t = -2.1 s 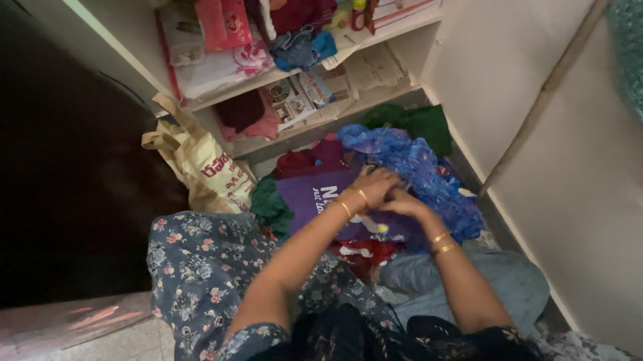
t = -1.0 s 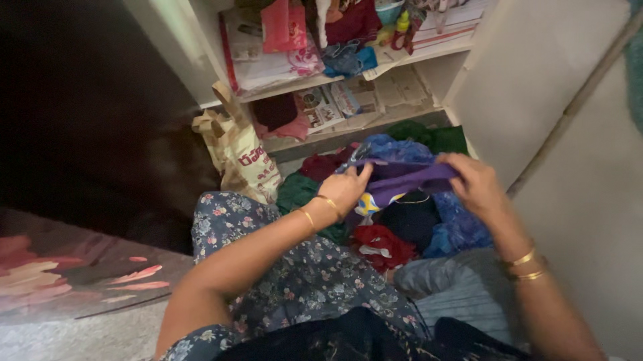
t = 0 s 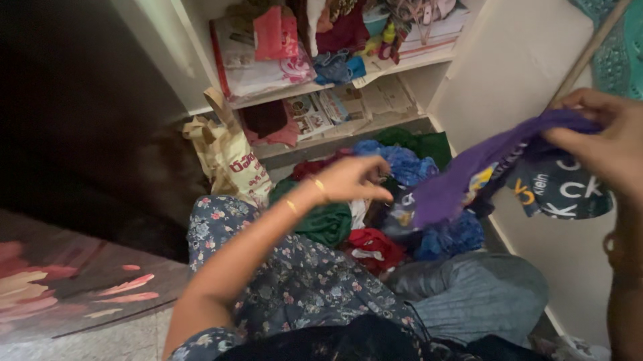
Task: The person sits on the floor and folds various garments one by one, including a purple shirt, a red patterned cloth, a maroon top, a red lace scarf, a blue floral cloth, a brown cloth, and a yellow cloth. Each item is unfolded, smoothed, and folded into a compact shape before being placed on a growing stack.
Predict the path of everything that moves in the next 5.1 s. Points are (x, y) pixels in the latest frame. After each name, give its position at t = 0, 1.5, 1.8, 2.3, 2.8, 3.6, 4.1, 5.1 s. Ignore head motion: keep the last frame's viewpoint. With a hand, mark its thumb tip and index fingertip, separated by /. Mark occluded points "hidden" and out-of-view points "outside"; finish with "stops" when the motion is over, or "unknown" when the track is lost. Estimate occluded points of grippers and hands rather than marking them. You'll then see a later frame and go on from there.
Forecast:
purple printed shirt: (492, 170) (422, 138) (409, 173) (380, 193) (391, 158) (394, 243) (383, 226) (368, 221)
left hand: (385, 201)/(382, 176) (398, 141)/(421, 111) (390, 140)/(408, 124) (370, 139)/(377, 129) (387, 136)/(401, 108) (376, 226)/(388, 224) (347, 207)/(369, 210) (356, 232)/(361, 219)
right hand: (546, 130)/(550, 121) (430, 135)/(445, 98) (433, 149)/(423, 122) (409, 156)/(403, 140) (425, 170)/(439, 124) (387, 194)/(387, 202) (409, 174)/(407, 184) (385, 224)/(397, 203)

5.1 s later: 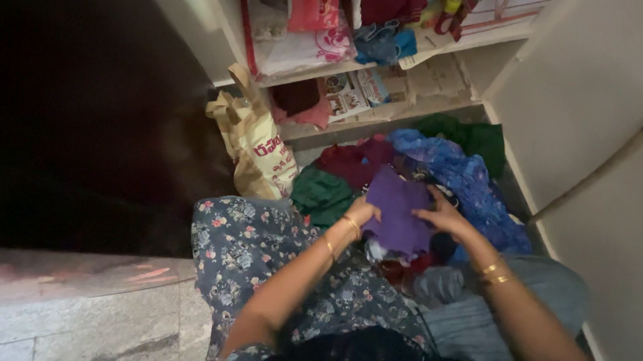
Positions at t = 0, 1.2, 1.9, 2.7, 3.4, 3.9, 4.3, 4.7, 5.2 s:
purple printed shirt: (399, 213) (291, 108) stops
red and white Spider-Man shirt: (404, 269) (404, 269) (407, 220) (405, 194) (428, 173) (382, 195) (404, 196) (390, 206) (456, 250)
left hand: (380, 214)/(387, 200) (353, 186)/(356, 179) (425, 161)/(429, 158) (340, 114)/(327, 97) (417, 201)/(415, 175) (374, 148)/(378, 144) (398, 178)/(378, 146) (392, 169)/(390, 163) (458, 330)/(451, 330)
right hand: (414, 212)/(430, 189) (414, 217)/(414, 201) (410, 223)/(414, 201) (457, 196)/(458, 198) (471, 169)/(460, 163) (394, 200)/(392, 188) (424, 176)/(417, 175) (420, 197)/(408, 190) (444, 218)/(439, 204)

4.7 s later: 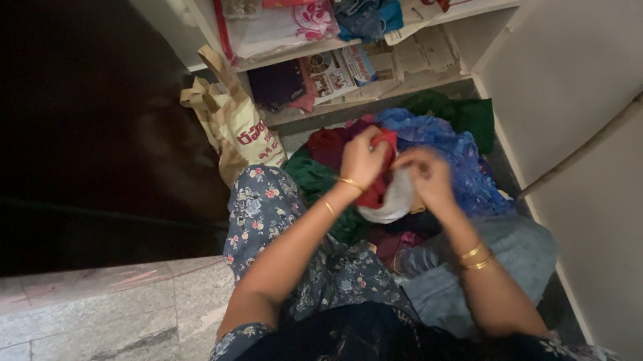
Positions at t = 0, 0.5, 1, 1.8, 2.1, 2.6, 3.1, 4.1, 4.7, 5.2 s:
red and white Spider-Man shirt: (385, 180) (451, 221) (463, 184) (433, 161) (429, 135) (435, 124) (442, 189) (396, 175) (426, 163) (410, 193)
left hand: (385, 143)/(383, 136) (453, 298)/(446, 298) (435, 201)/(436, 195) (360, 120)/(356, 126) (317, 102)/(321, 94) (327, 103)/(335, 93) (408, 174)/(422, 154) (376, 144)/(380, 134) (368, 144)/(362, 148) (373, 162)/(372, 156)
right hand: (414, 170)/(402, 164) (439, 190)/(433, 176) (427, 171)/(422, 155) (504, 160)/(490, 148) (577, 152)/(571, 145) (578, 161)/(598, 143) (447, 188)/(437, 163) (403, 192)/(401, 164) (505, 140)/(504, 135) outside

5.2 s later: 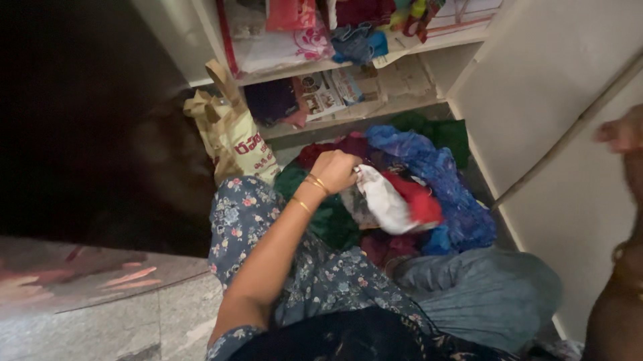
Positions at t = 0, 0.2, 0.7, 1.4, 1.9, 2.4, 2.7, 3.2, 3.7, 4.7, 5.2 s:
red and white Spider-Man shirt: (394, 201) (388, 204) (386, 192) (417, 181) (394, 182) (408, 183) (435, 185) (400, 214) (397, 195) (411, 176) (404, 188)
left hand: (359, 174)/(357, 169) (377, 179)/(376, 174) (347, 159)/(345, 153) (313, 146)/(308, 127) (303, 131)/(299, 106) (300, 131)/(301, 121) (310, 129)/(311, 132) (346, 146)/(356, 170) (326, 136)/(329, 130) (316, 126)/(318, 133) (348, 151)/(348, 137)
right hand: (612, 141)/(622, 119) (422, 201)/(424, 169) (428, 206)/(437, 201) (500, 186)/(509, 180) (474, 210)/(481, 199) (514, 198)/(523, 182) (462, 207)/(464, 194) (423, 186)/(405, 184) (455, 189)/(430, 190) (527, 173)/(516, 170) (454, 179)/(492, 157)

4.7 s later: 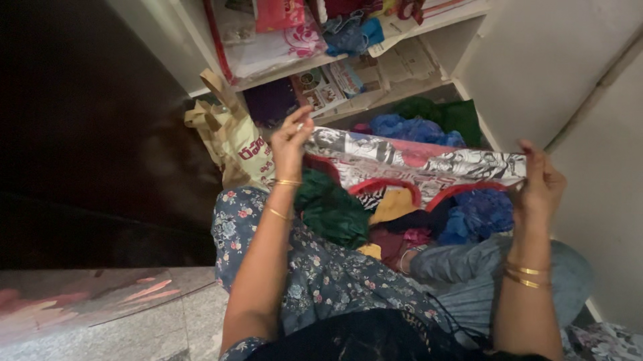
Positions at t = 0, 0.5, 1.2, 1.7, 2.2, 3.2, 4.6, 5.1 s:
red and white Spider-Man shirt: (412, 168) (406, 181) (377, 173) (375, 168) (399, 179) (395, 169) (321, 161) (313, 155)
left hand: (310, 123)/(313, 130) (345, 146)/(345, 131) (354, 156)/(359, 142) (360, 164)/(350, 129) (372, 178)/(374, 150) (362, 168)/(356, 143) (314, 150)/(320, 152) (314, 154)/(315, 153)
right hand: (534, 158)/(524, 155) (457, 168)/(497, 143) (401, 188)/(400, 169) (403, 182)/(420, 139) (427, 170)/(432, 162) (431, 168)/(429, 154) (332, 201)/(330, 170) (336, 172)/(340, 151)

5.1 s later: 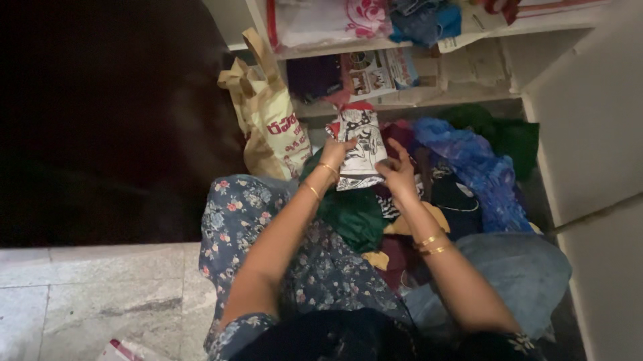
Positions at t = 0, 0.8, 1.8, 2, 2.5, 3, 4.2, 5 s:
red and white Spider-Man shirt: (358, 143) (324, 108) (307, 61) stops
maroon top: (398, 138) (398, 138) (382, 151) (385, 156) (445, 193) (410, 158) (537, 138) (444, 183)
left hand: (357, 140)/(359, 139) (322, 90)/(315, 74) (333, 113)/(330, 108) (360, 118)/(363, 115) (413, 197)/(433, 171) (429, 92)/(440, 92) (347, 19)/(357, 60) (446, 141)/(452, 147)
right hand: (377, 167)/(387, 145) (338, 120)/(334, 103) (353, 185)/(350, 178) (372, 185)/(374, 175) (483, 169)/(481, 161) (412, 203)/(434, 166) outside (475, 181)/(496, 153)

